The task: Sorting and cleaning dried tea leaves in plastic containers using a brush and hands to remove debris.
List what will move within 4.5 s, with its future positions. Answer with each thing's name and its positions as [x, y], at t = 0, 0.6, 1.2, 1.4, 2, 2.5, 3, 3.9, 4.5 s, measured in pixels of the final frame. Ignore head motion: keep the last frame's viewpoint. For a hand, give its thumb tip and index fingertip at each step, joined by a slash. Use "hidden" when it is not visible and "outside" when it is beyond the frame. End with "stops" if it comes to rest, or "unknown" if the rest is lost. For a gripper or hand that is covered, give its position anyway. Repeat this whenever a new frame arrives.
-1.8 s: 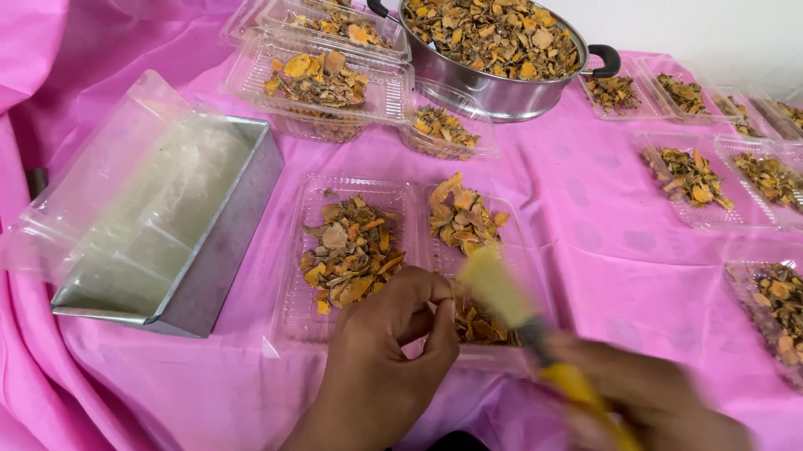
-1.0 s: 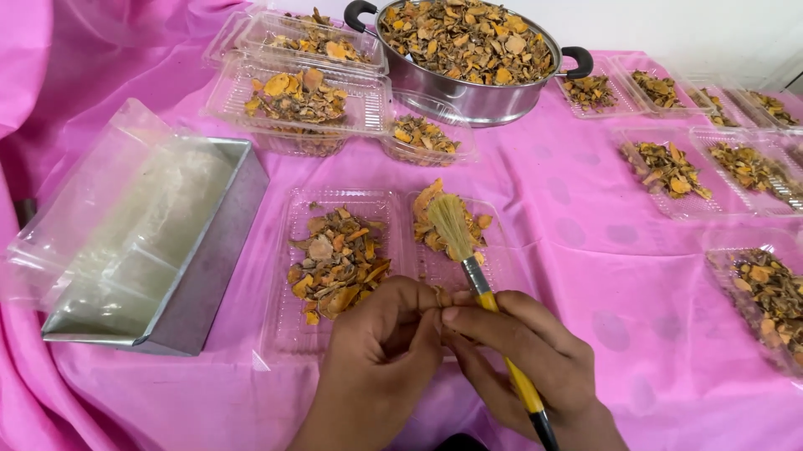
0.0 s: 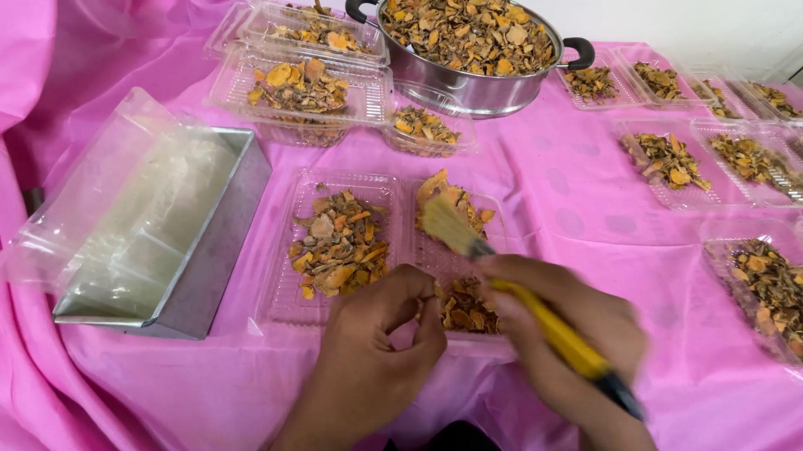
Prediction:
yellow-handled paintbrush: [527, 307] [520, 362] [473, 273] [465, 244] [474, 180] [510, 283] [525, 281] [538, 309] [609, 354]
thin brown dried slice: [438, 289] [415, 274] [427, 277] [428, 271] [441, 197] hidden hidden hidden hidden
small yellow-orange dried slice: hidden hidden hidden hidden hidden hidden [462, 296] [463, 295] [453, 309]
left hand: [432, 312]/[434, 321] [421, 292]/[428, 308] [423, 301]/[431, 296] [422, 296]/[431, 280] [422, 300]/[423, 296] [417, 321]/[437, 308] [441, 310]/[445, 305] [456, 319]/[466, 311] [452, 329]/[461, 320]
right hand: [499, 301]/[499, 273] [514, 366]/[491, 339] [437, 285]/[427, 271] [447, 264]/[426, 252] [450, 201]/[449, 196] [504, 332]/[455, 321] [475, 305]/[461, 294] [466, 305]/[471, 290] [641, 386]/[624, 315]

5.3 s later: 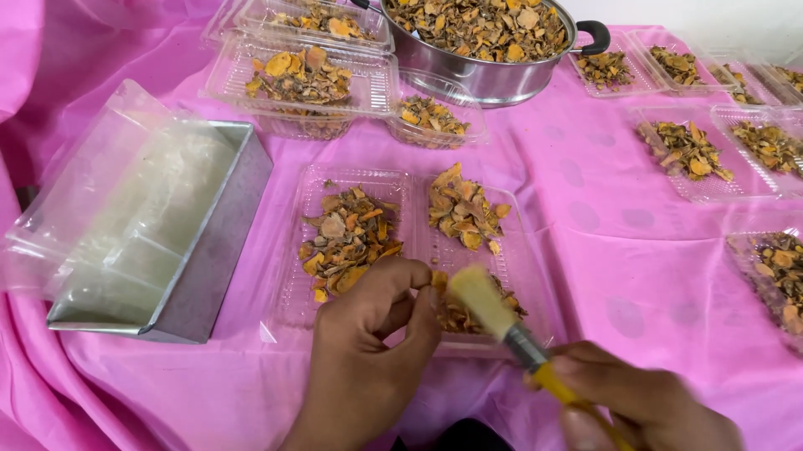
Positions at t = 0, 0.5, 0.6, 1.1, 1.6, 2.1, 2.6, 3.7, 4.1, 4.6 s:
yellow-handled paintbrush: [546, 373] [518, 314] [520, 311] [549, 313] [572, 366] [535, 308] [510, 190] [546, 290] [539, 306] [541, 386]
small yellow-orange dried slice: [438, 281] [461, 303] [466, 302] [491, 320] [445, 312] [464, 295] [475, 208] hidden hidden hidden
small orange dried chip: hidden hidden hidden hidden hidden hidden hidden [472, 311] [466, 320] [450, 293]
left hand: [434, 299]/[437, 304] [458, 324]/[462, 329] [465, 323]/[468, 333] [482, 338]/[492, 340] [457, 326]/[445, 341] [457, 321]/[456, 327] [425, 315]/[439, 317] [464, 329]/[473, 329] [462, 333]/[462, 339] [440, 317]/[432, 325]
right hand: [554, 393]/[539, 372] [480, 335]/[493, 312] [488, 335]/[499, 307] [504, 323]/[502, 304] [573, 378]/[579, 327] [503, 310]/[485, 281] [487, 202]/[469, 195] [483, 323]/[473, 301] [475, 322]/[472, 309] [517, 384]/[496, 353]

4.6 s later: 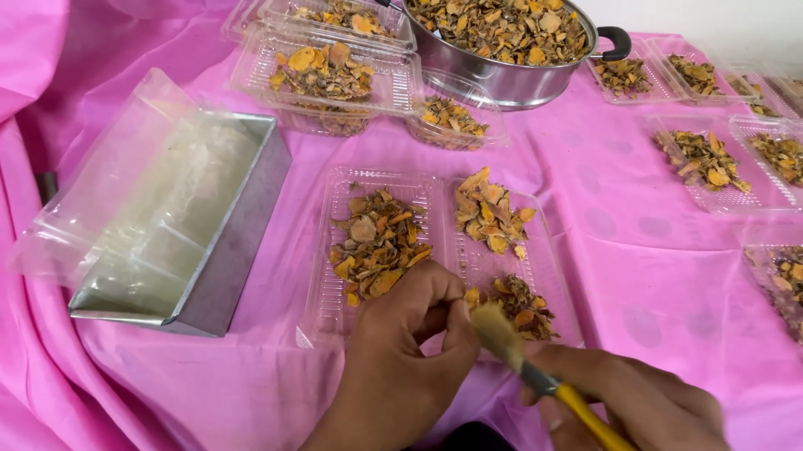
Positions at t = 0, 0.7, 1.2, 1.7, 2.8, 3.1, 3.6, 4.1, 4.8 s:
yellow-handled paintbrush: [565, 395] [582, 359] [589, 339] [586, 348] [594, 281] [571, 206] [575, 287] [580, 317] [617, 307]
small orange dried chip: [472, 297] [479, 305] [510, 324] [509, 330] [511, 253] hidden hidden hidden hidden
left hand: [459, 321]/[454, 329] [470, 323]/[465, 336] [496, 331]/[504, 327] [493, 356]/[496, 354] [475, 313]/[477, 319] [473, 335]/[485, 317] [509, 365]/[484, 350] [471, 367]/[473, 374] [501, 335]/[506, 307]
right hand: [539, 392]/[518, 360] [543, 349]/[526, 324] [538, 337]/[531, 315] [537, 338]/[534, 314] [526, 264]/[519, 256] [536, 192]/[520, 177] [538, 305]/[499, 276] [528, 332]/[514, 323] [534, 318]/[533, 299]

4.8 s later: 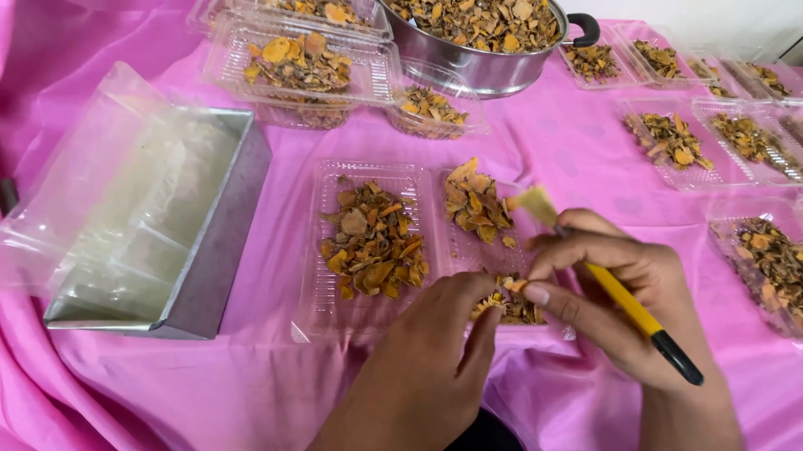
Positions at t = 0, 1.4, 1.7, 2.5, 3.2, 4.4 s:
yellow-handled paintbrush: [605, 282] [539, 377] [570, 337] [592, 346] [570, 380] [545, 304]
orange and tan dried slice: [516, 286] [470, 293] [491, 311] [525, 341] [476, 281] hidden
left hand: [497, 317]/[500, 290] [477, 313]/[484, 312] [485, 322]/[479, 341] [513, 356]/[524, 361] [472, 298]/[472, 309] [498, 332]/[479, 321]
right hand: [527, 298]/[525, 280] [544, 377]/[533, 370] [529, 342]/[529, 321] [540, 343]/[534, 334] [553, 353]/[526, 349] [498, 319]/[494, 313]

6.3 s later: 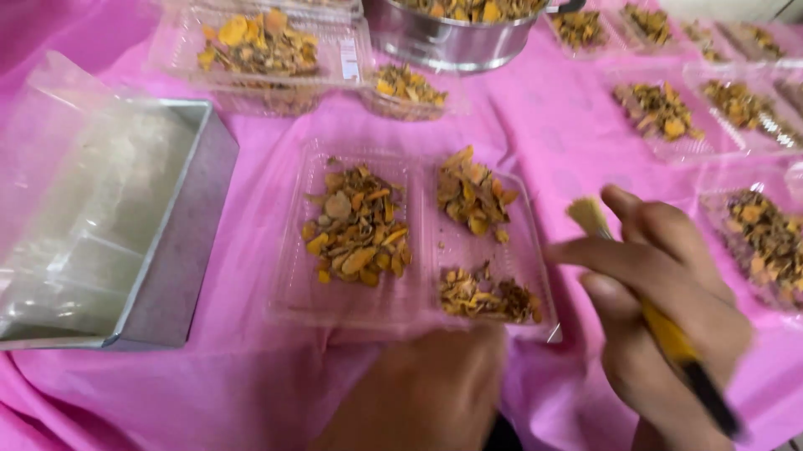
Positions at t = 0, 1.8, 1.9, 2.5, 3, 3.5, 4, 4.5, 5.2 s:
yellow-handled paintbrush: [652, 316] [710, 331] [707, 330] [684, 317] [614, 304] [607, 287] [601, 288] [608, 295] [601, 300]
narrow orange dried sliver: hidden hidden hidden hidden hidden hidden hidden [479, 281] [520, 299]
right hand: [603, 282]/[566, 253] [781, 309]/[655, 311] [770, 306]/[659, 316] [692, 282]/[641, 283] [590, 283]/[593, 260] [587, 266]/[588, 256] [579, 266]/[581, 252] [575, 282]/[555, 270] [552, 289]/[544, 279]

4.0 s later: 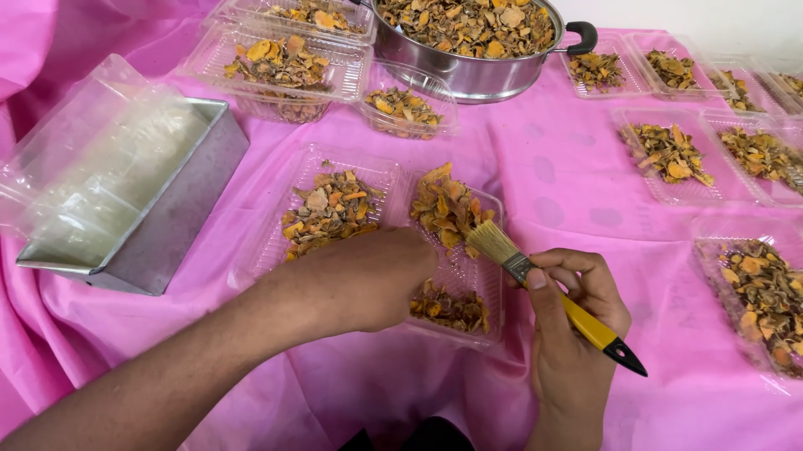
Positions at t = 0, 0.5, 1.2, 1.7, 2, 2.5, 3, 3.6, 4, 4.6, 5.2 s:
yellow-handled paintbrush: [555, 296] [549, 298] [537, 299] [502, 303] [497, 316] [532, 353] [518, 344] [504, 350] [537, 376] [513, 341] [542, 387]
narrow orange dried sliver: hidden [436, 273] [460, 288] [438, 278] [444, 289] [433, 282] [328, 235] hidden hidden hidden hidden
tiny brown dried fragment: hidden hidden hidden hidden hidden hidden hidden [418, 268] [418, 278] [456, 312] [430, 302]
left hand: [380, 286]/[380, 303] [415, 280]/[395, 291] [460, 294]/[452, 292] [423, 276]/[430, 290] [433, 296]/[427, 309] [425, 298]/[408, 307] [342, 235]/[341, 239] [409, 285]/[403, 293] [414, 281]/[402, 295] [444, 325]/[437, 342] [425, 304]/[416, 322]
right hand: [535, 271]/[540, 259] [519, 281]/[503, 268] [493, 284]/[489, 274] [445, 291]/[461, 274] [457, 306]/[462, 282] [524, 356]/[523, 321] [506, 345]/[521, 304] [492, 341]/[513, 322] [526, 371]/[553, 347] [473, 326]/[481, 319] [553, 383]/[562, 349]

